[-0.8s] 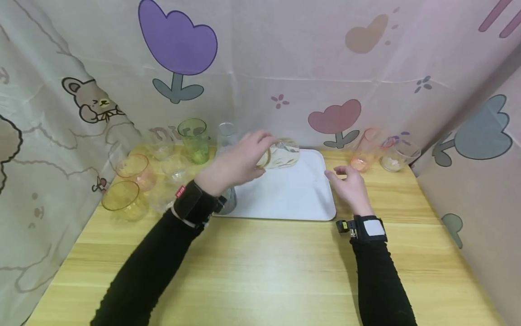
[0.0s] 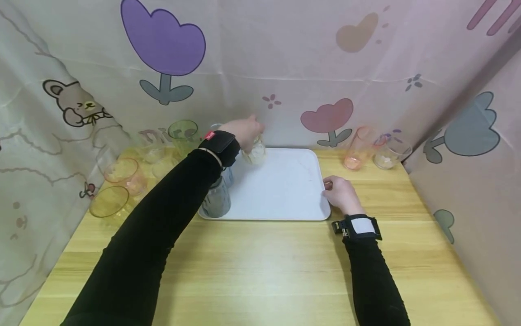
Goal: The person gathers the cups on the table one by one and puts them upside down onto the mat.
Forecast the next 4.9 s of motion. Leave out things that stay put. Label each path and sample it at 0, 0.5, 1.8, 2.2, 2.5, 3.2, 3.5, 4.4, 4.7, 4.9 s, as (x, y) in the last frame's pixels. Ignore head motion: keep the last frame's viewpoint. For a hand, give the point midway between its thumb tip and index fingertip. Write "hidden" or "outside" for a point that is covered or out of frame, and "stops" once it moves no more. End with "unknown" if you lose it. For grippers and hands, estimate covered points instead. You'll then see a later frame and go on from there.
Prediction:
left hand: (257, 144) (255, 140) (255, 137) (259, 130) (257, 120) (173, 154) (153, 174) (158, 203) (162, 206) (162, 205)

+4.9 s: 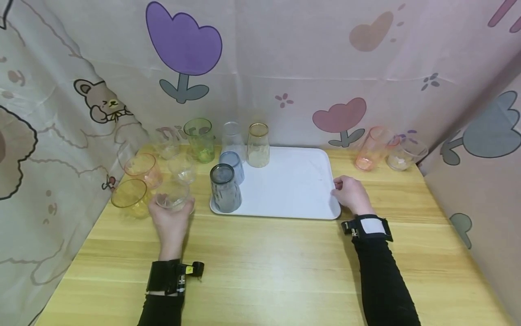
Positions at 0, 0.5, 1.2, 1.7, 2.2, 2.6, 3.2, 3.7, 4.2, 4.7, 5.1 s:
clear faceted tumbler: (173, 195) (175, 189) (178, 170) (203, 159) (241, 164) (265, 173) (267, 171) (267, 143) (265, 141) (263, 150) (262, 162)
left hand: (177, 199) (174, 190) (171, 167) (198, 157) (236, 163) (259, 170) (258, 167) (217, 158) (197, 164) (204, 182) (209, 188)
right hand: (341, 187) (339, 177) (331, 174) (321, 166) (296, 168) (283, 179) (282, 177) (284, 147) (272, 138) (265, 147) (264, 156)

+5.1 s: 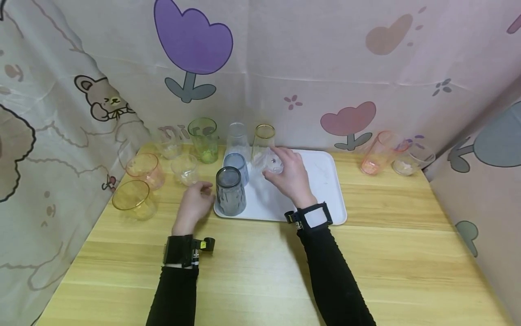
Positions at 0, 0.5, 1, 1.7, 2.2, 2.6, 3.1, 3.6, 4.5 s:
clear faceted tumbler: (269, 165) (262, 172) stops
clear slim glass: (185, 169) (185, 169) (185, 169) (185, 169) (185, 169) (185, 169) (185, 169) (183, 165) (179, 160)
left hand: (214, 191) (215, 195) (216, 195) (215, 191) (203, 168) (183, 161) (181, 168) (183, 169) (183, 164)
right hand: (272, 159) (266, 166) (262, 166) (261, 163) (286, 153) (324, 162) (354, 182) (352, 190) (349, 188)

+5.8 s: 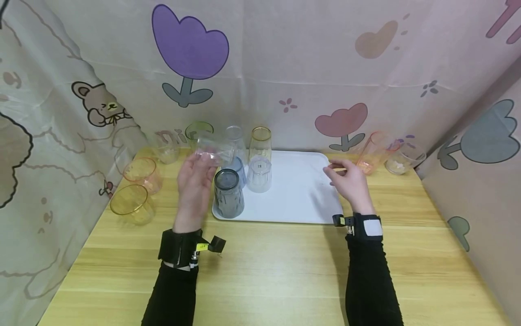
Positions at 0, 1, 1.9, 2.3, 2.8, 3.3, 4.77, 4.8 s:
clear slim glass: (215, 149) (263, 169) (273, 164) (274, 167) (271, 181) (262, 196) (256, 200) (256, 200)
left hand: (208, 150) (253, 170) (210, 153) (202, 158) (207, 176) (211, 188) (215, 191) (215, 191)
right hand: (332, 164) (276, 170) (292, 162) (287, 164) (271, 180) (261, 193) (253, 196) (253, 196)

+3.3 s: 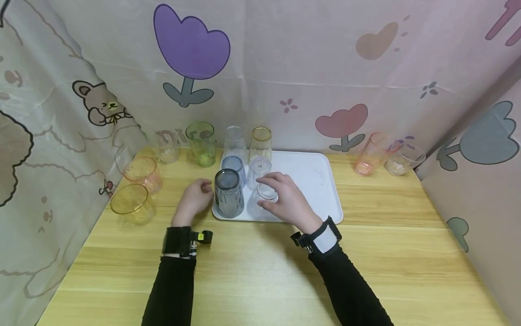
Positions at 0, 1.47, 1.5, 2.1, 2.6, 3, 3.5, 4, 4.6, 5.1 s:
left hand: (211, 188) (215, 190) (215, 190) (209, 176) (199, 162) (192, 147) (199, 140) (199, 140) (185, 132) (179, 138)
right hand: (261, 193) (253, 196) (254, 196) (284, 168) (333, 170) (346, 183) (342, 190) stops

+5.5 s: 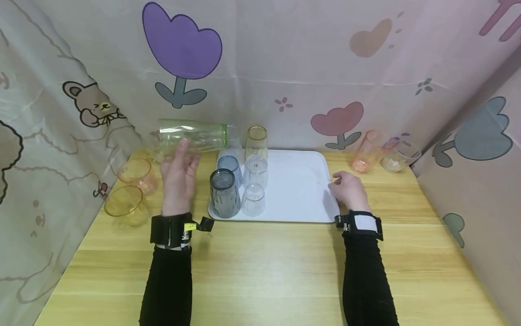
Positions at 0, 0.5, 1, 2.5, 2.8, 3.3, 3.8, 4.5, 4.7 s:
tall green glass: (193, 137) (207, 136) (241, 142) (287, 147) (302, 142) (309, 149) (301, 154) (285, 150) (282, 149)
left hand: (183, 139) (199, 139) (233, 149) (244, 148) (212, 143) (204, 164) (213, 182) (213, 187) (213, 187)
right hand: (338, 182) (321, 157) (299, 154) (314, 150) (330, 147) (329, 144) (309, 145) (288, 138) (285, 137)

